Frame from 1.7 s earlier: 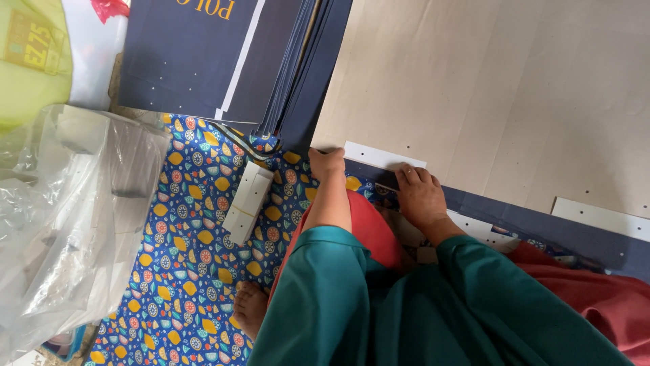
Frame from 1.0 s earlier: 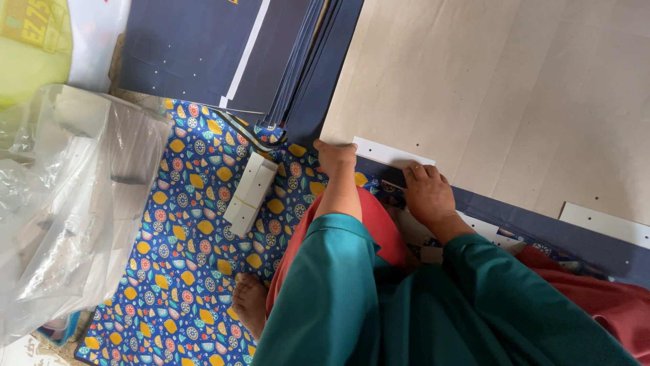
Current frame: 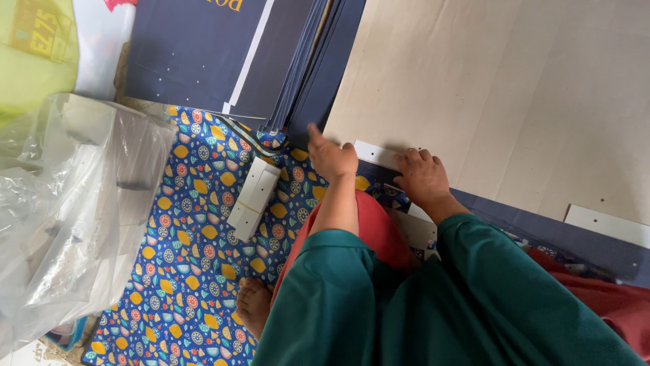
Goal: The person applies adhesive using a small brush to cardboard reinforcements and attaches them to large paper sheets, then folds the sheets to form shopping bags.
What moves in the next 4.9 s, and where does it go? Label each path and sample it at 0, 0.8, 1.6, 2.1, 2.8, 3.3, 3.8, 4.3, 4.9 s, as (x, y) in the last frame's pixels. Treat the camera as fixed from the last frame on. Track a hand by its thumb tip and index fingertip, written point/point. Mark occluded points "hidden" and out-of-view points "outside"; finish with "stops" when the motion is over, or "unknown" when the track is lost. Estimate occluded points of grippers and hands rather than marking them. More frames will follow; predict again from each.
left hand: (343, 146)/(309, 127) (351, 147)/(360, 143) (354, 118)/(365, 123) (363, 114)/(367, 117) (365, 132)/(367, 119) (365, 131)/(366, 117) (374, 138)/(373, 115) (367, 142)/(371, 122) (354, 166)/(360, 142)
right hand: (397, 180)/(400, 160) (408, 182)/(408, 159) (421, 143)/(422, 142) (421, 142)/(423, 139) (423, 141)/(425, 140) (429, 149)/(434, 144) (430, 149)/(437, 144) (428, 151)/(434, 150) (420, 188)/(427, 166)

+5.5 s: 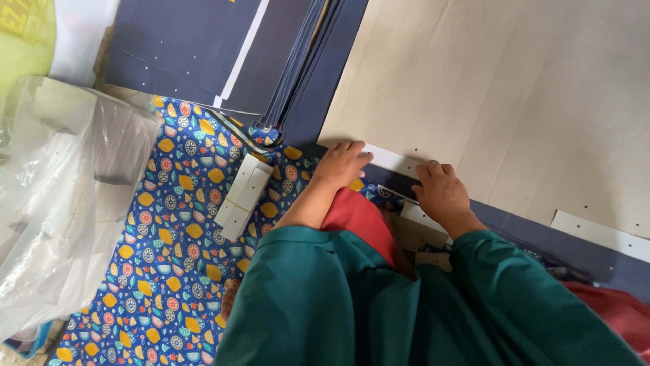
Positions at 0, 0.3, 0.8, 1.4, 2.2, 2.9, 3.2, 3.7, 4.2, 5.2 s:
left hand: (363, 172)/(370, 157) (362, 175)/(368, 158) (359, 166)/(370, 156) (355, 160)/(363, 131) (356, 161)/(365, 134) (356, 163)/(365, 153) (354, 163)/(364, 155) (367, 171)/(389, 155) (384, 176)/(393, 159) (381, 192)/(403, 164)
right hand: (416, 187)/(422, 168) (395, 186)/(397, 170) (426, 195)/(423, 174) (429, 194)/(427, 178) (426, 196)/(423, 173) (426, 196)/(424, 174) (428, 197)/(427, 176) (428, 197)/(428, 181) (424, 194)/(425, 175) (425, 195)/(422, 172)

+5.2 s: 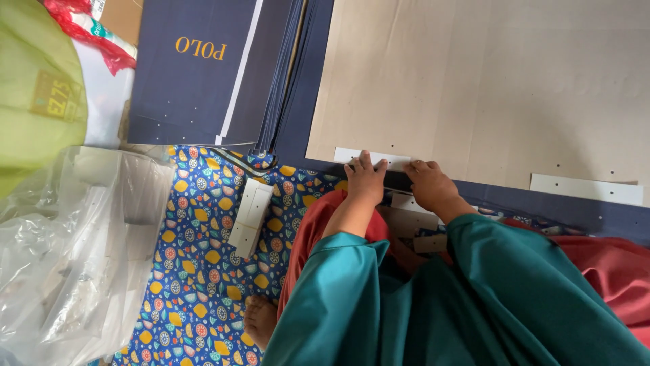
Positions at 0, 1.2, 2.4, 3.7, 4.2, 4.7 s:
navy POLO paper bag sheet with beige inside: (482, 94) (482, 94) (508, 93) (516, 96) (511, 103) (541, 69)
white cardboard reinforcement strip: (374, 160) (374, 161) (357, 158) (357, 158) (357, 158) (359, 55)
left hand: (368, 189)/(384, 161) (364, 190)/(381, 158) (479, 207)/(491, 173) (474, 212)/(484, 185) (472, 214)/(474, 186) (496, 166)/(486, 115)
right hand: (412, 186)/(405, 167) (416, 181)/(411, 171) outside outside unknown

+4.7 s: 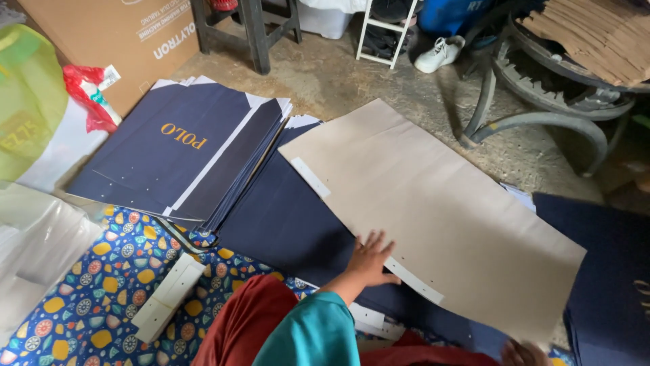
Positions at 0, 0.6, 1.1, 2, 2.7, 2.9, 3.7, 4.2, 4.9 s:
navy POLO paper bag sheet with beige inside: (432, 219) (392, 215) (378, 205) (379, 201) (377, 205) (381, 211) (391, 221) stops
white cardboard reinforcement strip: (311, 177) (309, 135) (304, 132) (310, 141) hidden hidden hidden hidden hidden
left hand: (400, 282)/(394, 241) (342, 271)/(332, 275) (307, 237)/(300, 235) (343, 275)/(343, 239) (332, 263)/(341, 247) (335, 264)/(343, 252) (344, 273)/(345, 255) (335, 264)/(323, 241) (344, 269)/(338, 246)
right hand: (530, 341)/(519, 341) (390, 309)/(391, 298) (386, 297)/(391, 266) (381, 278)/(383, 260) (415, 283)/(416, 266) (420, 286)/(418, 271) (417, 288)/(422, 274) (413, 288)/(420, 274) (385, 281)/(392, 263)

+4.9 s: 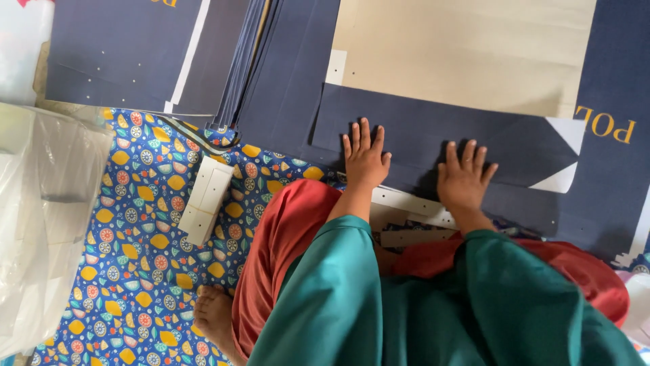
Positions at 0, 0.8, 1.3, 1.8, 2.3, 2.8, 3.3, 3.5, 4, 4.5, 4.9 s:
navy POLO paper bag sheet with beige inside: (455, 81) (443, 88) (444, 82) (460, 88) (459, 95) (451, 90) (456, 87) (455, 88) (460, 78) (458, 49) (485, 96)
left hand: (390, 156)/(381, 128) (397, 164)/(378, 129) (400, 163)/(378, 129) (392, 155)/(364, 121) (374, 156)/(336, 117) (376, 157)/(335, 116) (365, 157)/(321, 114) (330, 153)/(282, 110) (306, 155)/(272, 118) (431, 179)/(409, 166) (417, 191)/(372, 168)
right hand: (443, 166)/(452, 143) (472, 170)/(498, 146) (567, 198)/(608, 171) (470, 181)/(488, 156) (470, 180)/(488, 154) (471, 179)/(489, 154) (471, 179)/(491, 154) (470, 180)/(490, 155) (470, 179)/(489, 153) (464, 182)/(468, 185) (407, 211)/(396, 207)

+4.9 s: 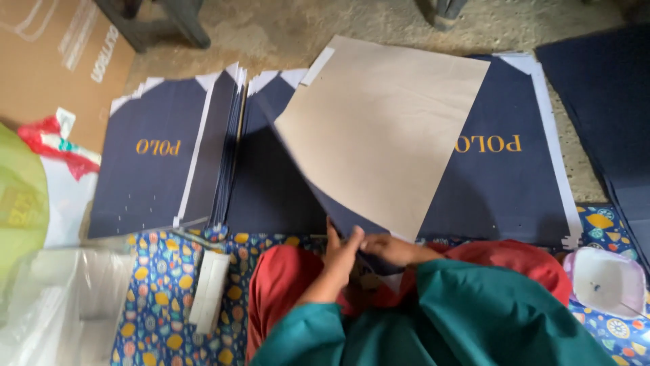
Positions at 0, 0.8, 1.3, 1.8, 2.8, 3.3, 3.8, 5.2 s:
navy POLO paper bag sheet with beige inside: (381, 147) (388, 203) (465, 144) (428, 164) (398, 165) (436, 162) (419, 167) (398, 150)
white cardboard reinforcement strip: (318, 66) (393, 95) hidden hidden hidden hidden hidden hidden
left hand: (357, 225)/(326, 219) (247, 220)/(254, 198) (440, 252)/(442, 189) (327, 172)/(316, 167) (302, 185)/(282, 159) (321, 176)/(307, 167) (322, 200)/(309, 181) (357, 211)/(357, 193)
right hand: (359, 244)/(353, 245) (549, 184)/(564, 190) (506, 195)/(522, 193) (437, 228)/(448, 181) (504, 202)/(518, 198) (546, 239)/(550, 209) (442, 224)/(446, 186) (442, 205)/(441, 184)

